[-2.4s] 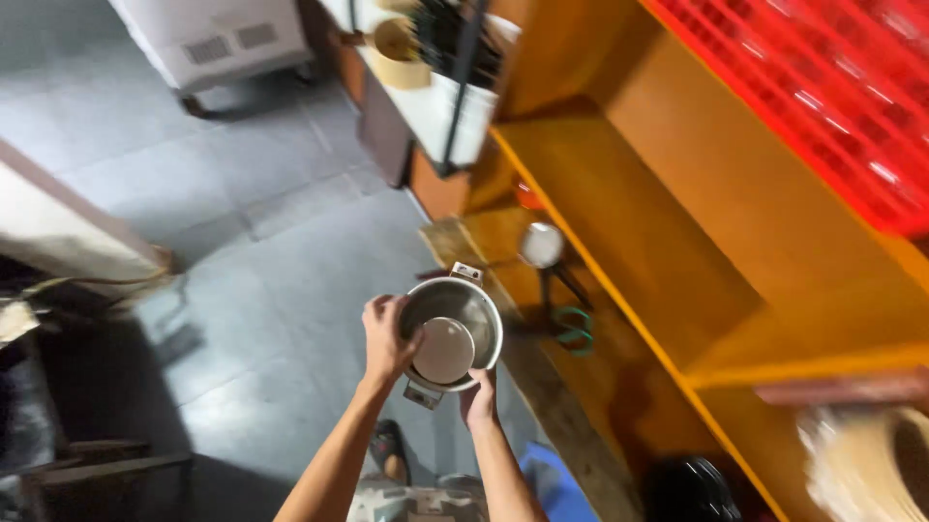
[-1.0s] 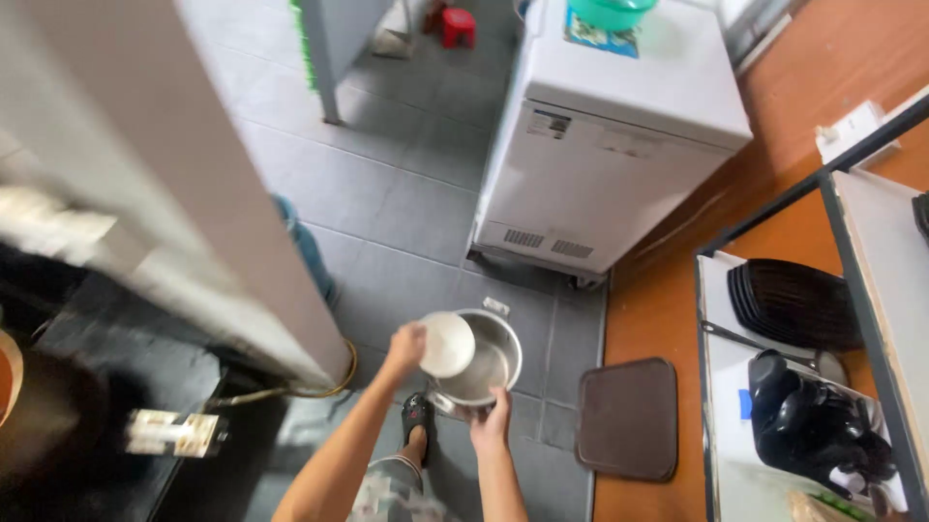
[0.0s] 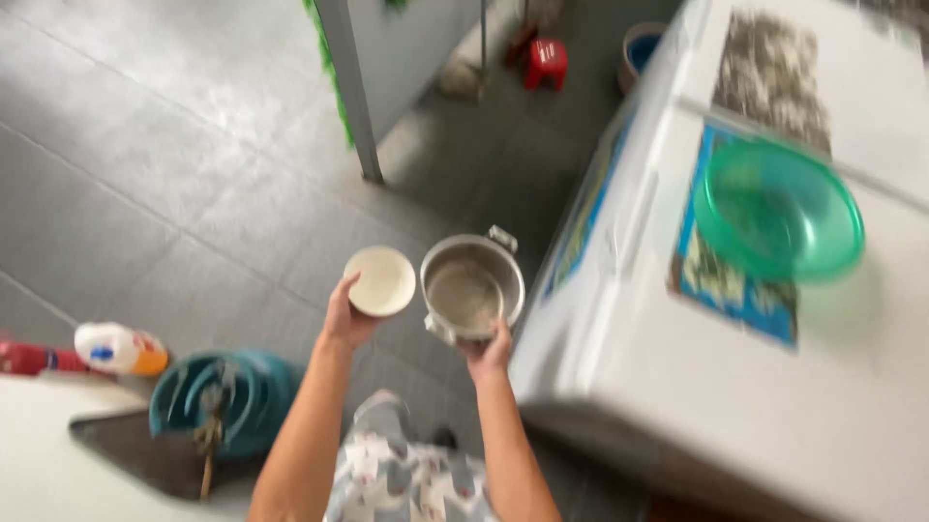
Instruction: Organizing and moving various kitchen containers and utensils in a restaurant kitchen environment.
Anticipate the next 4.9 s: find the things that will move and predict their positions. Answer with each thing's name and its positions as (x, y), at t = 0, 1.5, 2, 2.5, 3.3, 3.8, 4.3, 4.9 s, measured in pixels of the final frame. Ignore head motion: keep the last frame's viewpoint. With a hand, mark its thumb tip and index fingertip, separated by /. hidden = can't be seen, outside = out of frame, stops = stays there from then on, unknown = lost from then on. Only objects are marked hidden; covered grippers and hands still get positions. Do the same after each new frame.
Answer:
aluminium pot with two handles: (472, 287) outside (661, 3) outside outside outside outside (926, 5)
small white bowl: (380, 281) hidden outside outside outside outside outside outside
left hand: (360, 278)/(382, 270) outside/(608, 1) outside outside outside outside outside outside
right hand: (498, 322)/(486, 311) outside outside outside outside outside outside outside

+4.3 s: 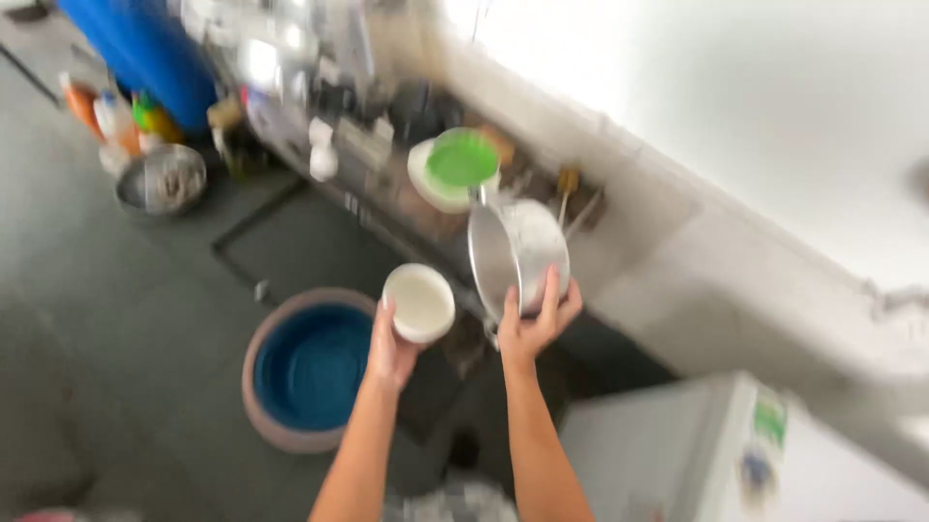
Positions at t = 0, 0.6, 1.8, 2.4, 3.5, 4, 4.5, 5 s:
aluminium pot with two handles: (518, 258) (526, 204) (538, 205) (538, 205) hidden hidden hidden hidden
small white bowl: (418, 303) (460, 227) (537, 433) outside outside hidden hidden hidden
left hand: (389, 311)/(408, 296) (428, 225)/(452, 217) (525, 403)/(544, 414) outside outside outside outside outside
right hand: (514, 300)/(553, 280) (504, 211)/(517, 189) (540, 456)/(541, 455) outside outside outside outside unknown

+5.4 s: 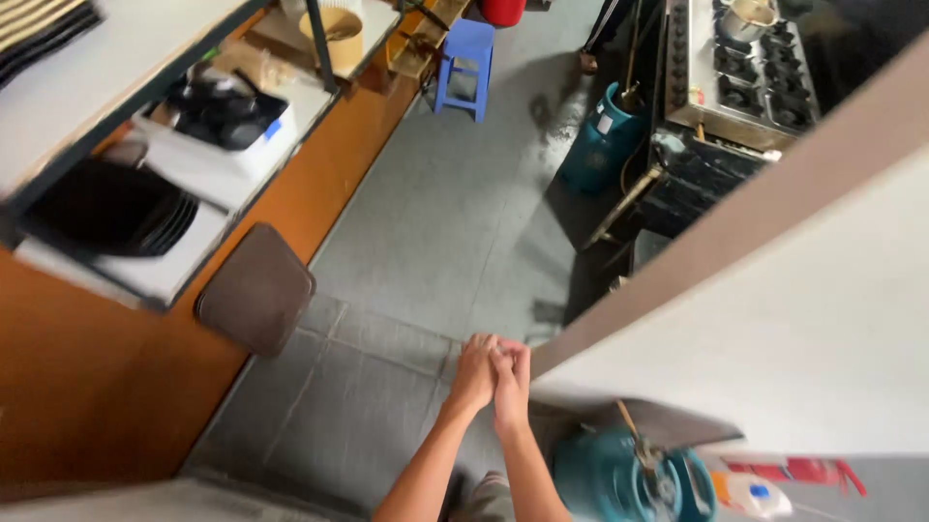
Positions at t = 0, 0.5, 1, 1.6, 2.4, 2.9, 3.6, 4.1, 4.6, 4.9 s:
shallow black bowl tray: hidden hidden hidden hidden hidden hidden hidden hidden (643, 73) (632, 43)
left hand: (508, 358)/(500, 349) (498, 198)/(494, 198) (516, 86)/(513, 97) (549, 28)/(547, 32) (585, 4)/(585, 8) (600, 36)/(601, 39) (627, 78)/(630, 80) (649, 96)/(645, 99) (632, 68)/(634, 70) (620, 37)/(620, 47)
right hand: (496, 355)/(497, 351) (505, 185)/(503, 188) (533, 72)/(531, 74) (564, 14)/(559, 17) outside (613, 38)/(611, 39) (638, 91)/(638, 92) (641, 100)/(640, 101) (632, 81)/(629, 83) (638, 40)/(635, 45)

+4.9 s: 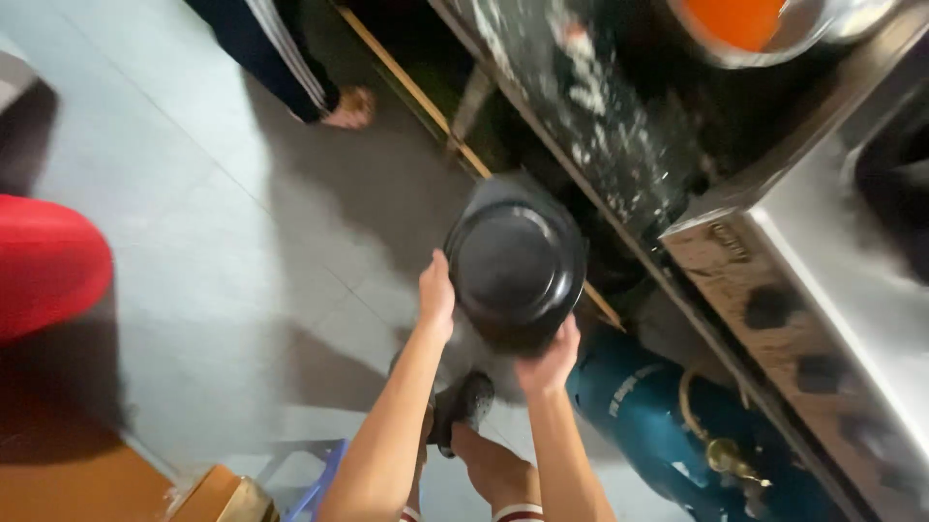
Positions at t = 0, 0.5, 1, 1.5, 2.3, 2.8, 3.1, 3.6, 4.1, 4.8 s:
shallow black bowl tray: (515, 265) (346, 495) outside outside outside outside outside outside outside outside
left hand: (438, 248)/(460, 247) (305, 521)/(349, 460) outside outside outside outside outside outside outside outside
right hand: (568, 309)/(545, 286) outside outside outside outside outside outside outside outside outside

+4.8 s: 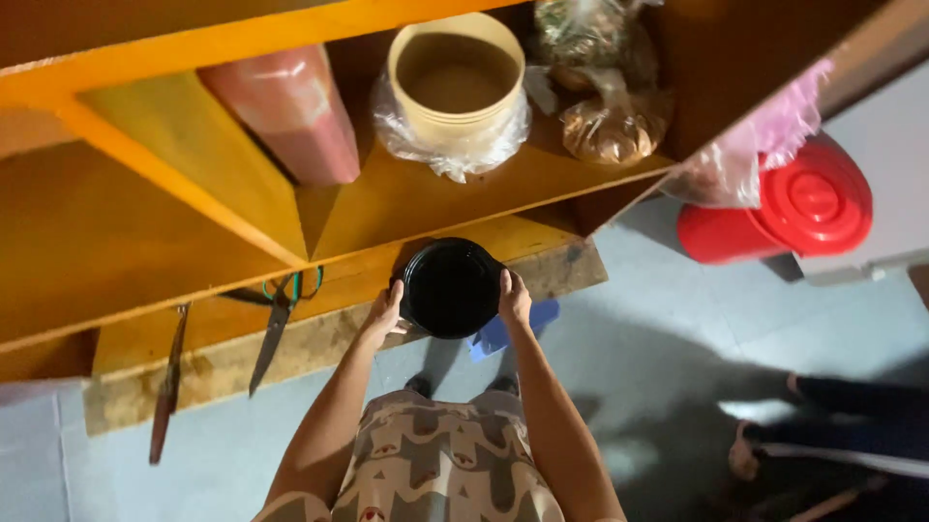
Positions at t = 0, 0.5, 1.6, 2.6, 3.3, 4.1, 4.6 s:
shallow black bowl tray: (453, 293) (462, 298) outside outside (254, 481) (196, 463) outside
deep glossy black bowl: (451, 287) (460, 290) outside outside (253, 477) (194, 458) outside
left hand: (399, 283)/(394, 289) (421, 296)/(406, 291) (541, 479)/(574, 512) (320, 500)/(332, 500) (233, 436)/(236, 414) (110, 466)/(130, 450) outside
right hand: (506, 273)/(509, 271) (501, 299)/(506, 291) outside outside (323, 489)/(333, 474) (278, 440)/(287, 400) outside

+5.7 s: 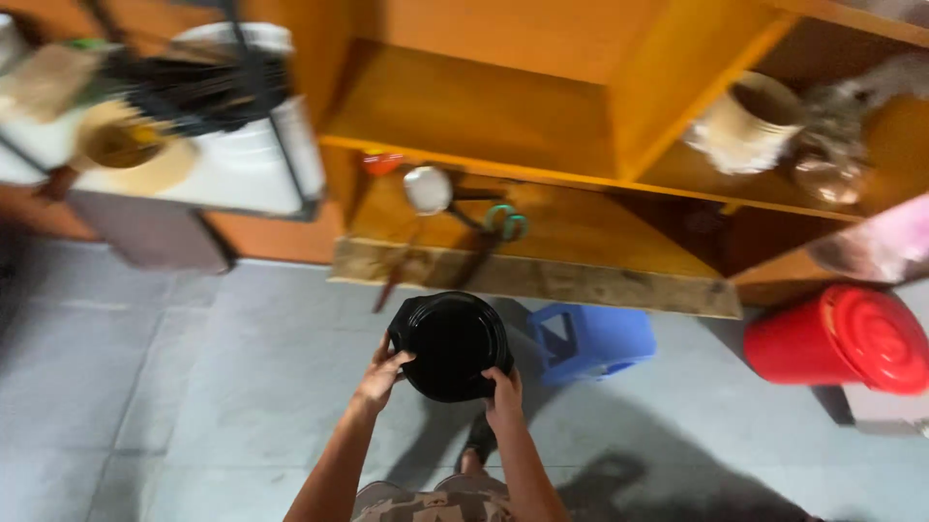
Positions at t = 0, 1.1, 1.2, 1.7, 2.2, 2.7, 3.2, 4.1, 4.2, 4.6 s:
shallow black bowl tray: (450, 349) (554, 259) (554, 259) hidden hidden hidden hidden hidden hidden hidden
deep glossy black bowl: (450, 345) (544, 241) (544, 241) (544, 241) hidden hidden hidden hidden hidden hidden
left hand: (412, 354)/(390, 329) (486, 298)/(493, 294) (450, 298)/(462, 295) (171, 457)/(203, 431) (57, 482)/(12, 486) outside outside (84, 380)/(106, 365) (58, 378)/(85, 366) (55, 334)/(82, 317)
right hand: (486, 371)/(501, 353) (516, 303)/(502, 304) (490, 301)/(474, 302) (284, 370)/(246, 388) (68, 386)/(92, 416) outside outside (65, 359)/(75, 356) (40, 361)/(50, 359) (25, 337)/(47, 333)

